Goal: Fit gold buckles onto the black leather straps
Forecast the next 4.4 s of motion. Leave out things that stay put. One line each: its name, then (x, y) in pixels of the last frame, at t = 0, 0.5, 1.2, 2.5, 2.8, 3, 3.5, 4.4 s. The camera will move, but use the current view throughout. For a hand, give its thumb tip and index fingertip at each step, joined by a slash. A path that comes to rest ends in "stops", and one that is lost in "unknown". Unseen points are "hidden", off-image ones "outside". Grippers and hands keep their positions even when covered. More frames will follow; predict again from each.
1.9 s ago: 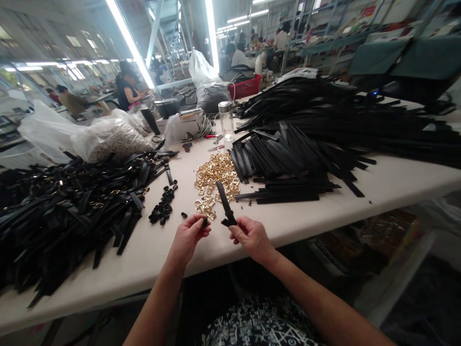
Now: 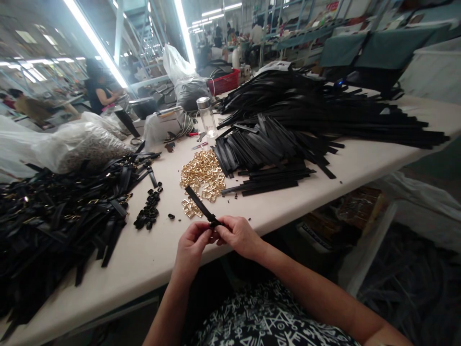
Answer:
black leather strap with gold buckle: (202, 208) (203, 225) (201, 222) (119, 208) stops
black leather strap: (238, 188) (238, 188) (238, 188) (238, 188) (238, 188) (241, 189) (229, 213) (248, 222)
left hand: (211, 230)/(211, 228) (205, 222)/(210, 227) (212, 226)/(216, 223) (152, 203)/(150, 197) (180, 238)/(179, 234) (181, 238)/(181, 233) (199, 229)/(200, 223) (227, 237)/(229, 230)
right hand: (215, 228)/(211, 232) (216, 237)/(212, 241) (216, 231)/(219, 241) (242, 206)/(235, 205) (251, 190)/(248, 184) (247, 191)/(245, 187) (237, 217)/(234, 211) (241, 219)/(242, 220)

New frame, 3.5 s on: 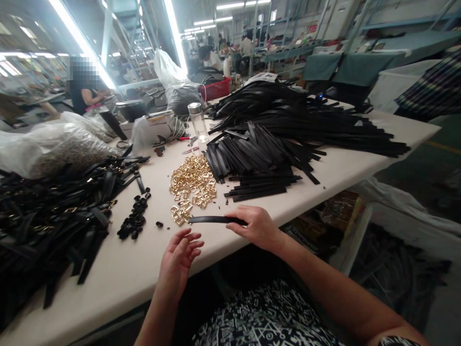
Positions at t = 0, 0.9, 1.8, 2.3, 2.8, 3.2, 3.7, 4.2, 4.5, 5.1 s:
black leather strap: (220, 220) (239, 229) (235, 252) (232, 255) (235, 240) (219, 247) (223, 246) (226, 241) (221, 242) (210, 241)
small black keeper loop: (159, 224) (159, 224) (159, 224) (159, 224) (159, 224) (159, 224) (157, 227) (155, 230) (173, 231) (197, 239)
left hand: (189, 237)/(190, 231) (218, 245)/(220, 238) (219, 250)/(215, 247) (221, 253)/(222, 245) (211, 257)/(215, 262) (209, 245)/(211, 253) (162, 228)/(168, 223) (154, 230)/(161, 229) (172, 229)/(174, 227) (195, 237)/(197, 232)
right hand: (228, 224)/(224, 218) (231, 226)/(233, 227) (232, 256)/(227, 248) (228, 255)/(225, 257) (237, 241)/(234, 243) (220, 248)/(216, 242) (225, 246)/(222, 248) (225, 241)/(222, 243) (220, 240)/(219, 244) (211, 244)/(213, 245)

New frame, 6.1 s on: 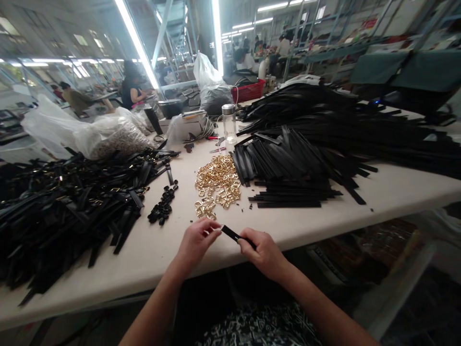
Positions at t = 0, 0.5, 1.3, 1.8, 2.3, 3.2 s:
black leather strap: (236, 236) (239, 232) (243, 225) (244, 223) (245, 250) (240, 237)
gold buckle: hidden (211, 215) (225, 222) (240, 232) (234, 222) (241, 238)
left hand: (219, 231)/(221, 231) (209, 218)/(212, 218) (224, 225)/(226, 215) (240, 234)/(235, 232) (233, 226)/(231, 216) (238, 237)/(237, 228)
right hand: (240, 240)/(243, 250) (243, 236)/(245, 246) (242, 230)/(241, 233) (239, 229)/(237, 231) (243, 241)/(237, 256) (244, 240)/(243, 248)

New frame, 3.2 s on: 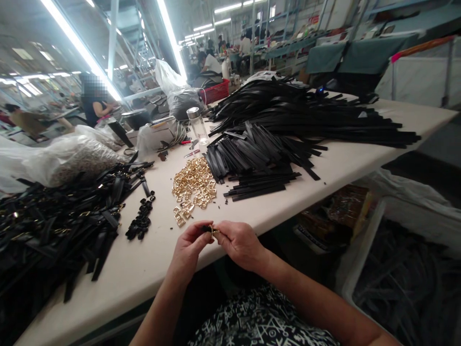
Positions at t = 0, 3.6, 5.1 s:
black leather strap: (212, 232) (207, 258) (208, 203)
left hand: (210, 232)/(210, 224) (210, 256)/(210, 257) (142, 233)/(141, 237)
right hand: (214, 233)/(215, 241) (215, 247)/(221, 253) (211, 221)/(210, 225)

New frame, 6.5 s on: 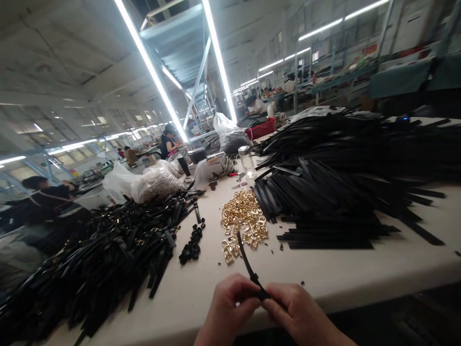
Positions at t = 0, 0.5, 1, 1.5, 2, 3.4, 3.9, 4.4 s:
black leather strap: (250, 269) (247, 272) (246, 280) (232, 293) (242, 287) (196, 261) (184, 214) (184, 214)
left hand: (258, 301)/(258, 294) (256, 304)/(263, 299) (250, 298)/(246, 279) (260, 316)/(253, 297) (249, 296)/(255, 292) (202, 250)/(205, 254) (181, 226)/(179, 220) (218, 284)/(216, 276)
right hand: (261, 298)/(269, 314) (259, 306)/(261, 315) (262, 302)/(265, 316) (261, 311)/(264, 327) (262, 304)/(270, 325) unknown

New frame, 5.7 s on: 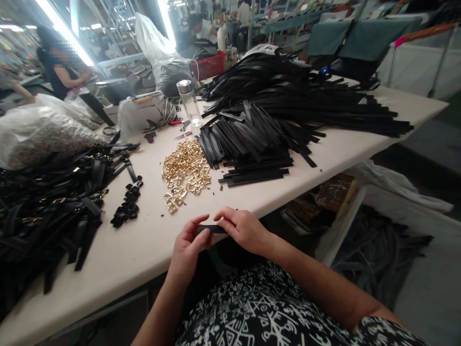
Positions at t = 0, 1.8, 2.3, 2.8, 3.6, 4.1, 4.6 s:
black leather strap: (214, 229) (229, 229) (228, 240) (211, 255) (206, 262) (205, 249) (211, 242)
right hand: (218, 222)/(215, 221) (224, 225)/(216, 223) (223, 237)/(212, 226) (220, 257)/(203, 251) (211, 264)/(210, 268) (219, 247)/(214, 249) (210, 246)/(207, 241)

